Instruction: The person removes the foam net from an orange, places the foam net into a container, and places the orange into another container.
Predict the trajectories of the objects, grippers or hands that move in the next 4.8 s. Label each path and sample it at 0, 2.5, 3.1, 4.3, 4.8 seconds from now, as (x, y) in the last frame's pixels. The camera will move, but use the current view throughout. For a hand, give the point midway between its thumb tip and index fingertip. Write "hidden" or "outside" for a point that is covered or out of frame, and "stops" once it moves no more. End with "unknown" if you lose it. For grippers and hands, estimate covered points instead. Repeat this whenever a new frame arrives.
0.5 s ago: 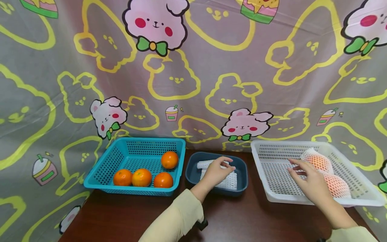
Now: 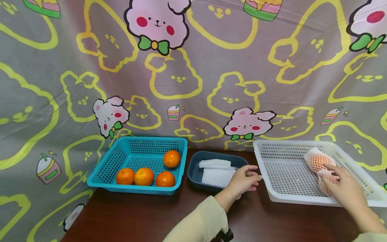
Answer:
orange: (328, 183) (331, 183) (326, 172) (287, 169) (270, 178)
white foam net: (327, 182) (330, 181) (324, 171) (286, 169) (269, 178)
left hand: (260, 173) (268, 178) (268, 179) (259, 181) (248, 191)
right hand: (324, 170) (329, 178) (323, 170) (280, 168) (262, 176)

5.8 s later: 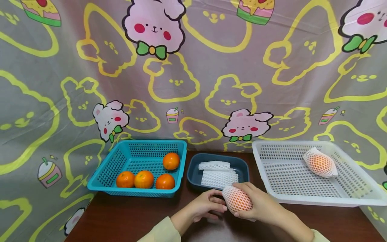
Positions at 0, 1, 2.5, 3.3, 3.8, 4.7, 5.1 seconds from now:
orange: (239, 201) (229, 212) (231, 214) (229, 214) (229, 214) (225, 215) (223, 213)
white foam net: (238, 200) (229, 211) (231, 213) (230, 212) (230, 211) (227, 211) (227, 209)
right hand: (233, 199) (225, 209) (229, 208) stops

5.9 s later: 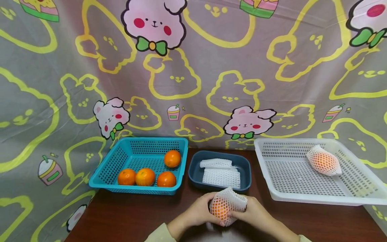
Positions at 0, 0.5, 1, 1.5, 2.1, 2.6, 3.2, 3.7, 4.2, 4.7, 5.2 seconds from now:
white foam net: (227, 205) (225, 206) (225, 202) (232, 182) (236, 159) (225, 156) (216, 163) (216, 164) stops
right hand: (229, 209) (226, 204) (228, 201) (234, 181) (236, 162) (229, 158) (216, 162) (214, 166) (212, 171) (213, 171) (214, 164)

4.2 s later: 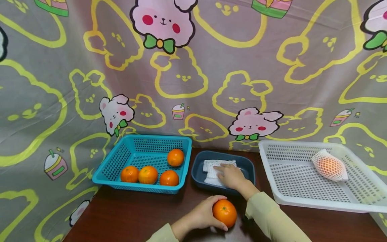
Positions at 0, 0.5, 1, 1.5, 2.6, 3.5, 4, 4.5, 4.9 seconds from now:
orange: (224, 214) (225, 215) (220, 211) (209, 205) (167, 167) (157, 157) (158, 158) (161, 162) (161, 163)
left hand: (227, 213) (228, 214) (223, 209) (211, 202) (169, 164) (157, 153) (157, 155) (160, 160) (161, 161)
right hand: (215, 172) (217, 172) (218, 164) (217, 162) (194, 170) (183, 172) stops

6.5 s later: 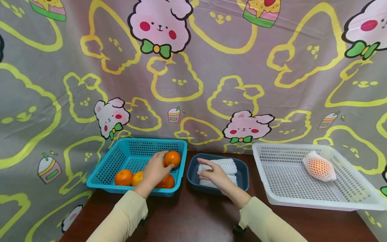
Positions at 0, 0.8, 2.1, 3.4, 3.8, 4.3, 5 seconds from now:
orange in white foam net: (319, 167) (319, 167) (316, 164) (315, 164) (312, 166) (309, 166) (307, 172)
left hand: (170, 159) (196, 161) (238, 175) (264, 180) stops
right hand: (198, 166) (241, 163) (315, 158) (320, 168) (318, 168) (314, 168) (309, 173)

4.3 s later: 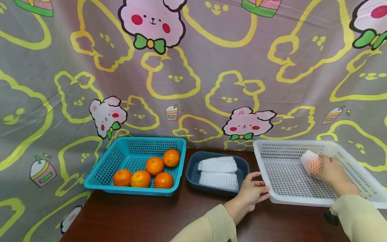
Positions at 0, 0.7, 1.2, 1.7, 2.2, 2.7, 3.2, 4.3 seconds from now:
orange in white foam net: (312, 163) (311, 170) (313, 170) (307, 169) (301, 163) (288, 163) (266, 168) (242, 193)
left hand: (266, 180) (266, 181) (266, 181) (266, 180) (266, 181) (265, 182) (257, 182) (231, 196)
right hand: (318, 165) (312, 170) (315, 167) (304, 165) (300, 162) (285, 161) (264, 166) (238, 190)

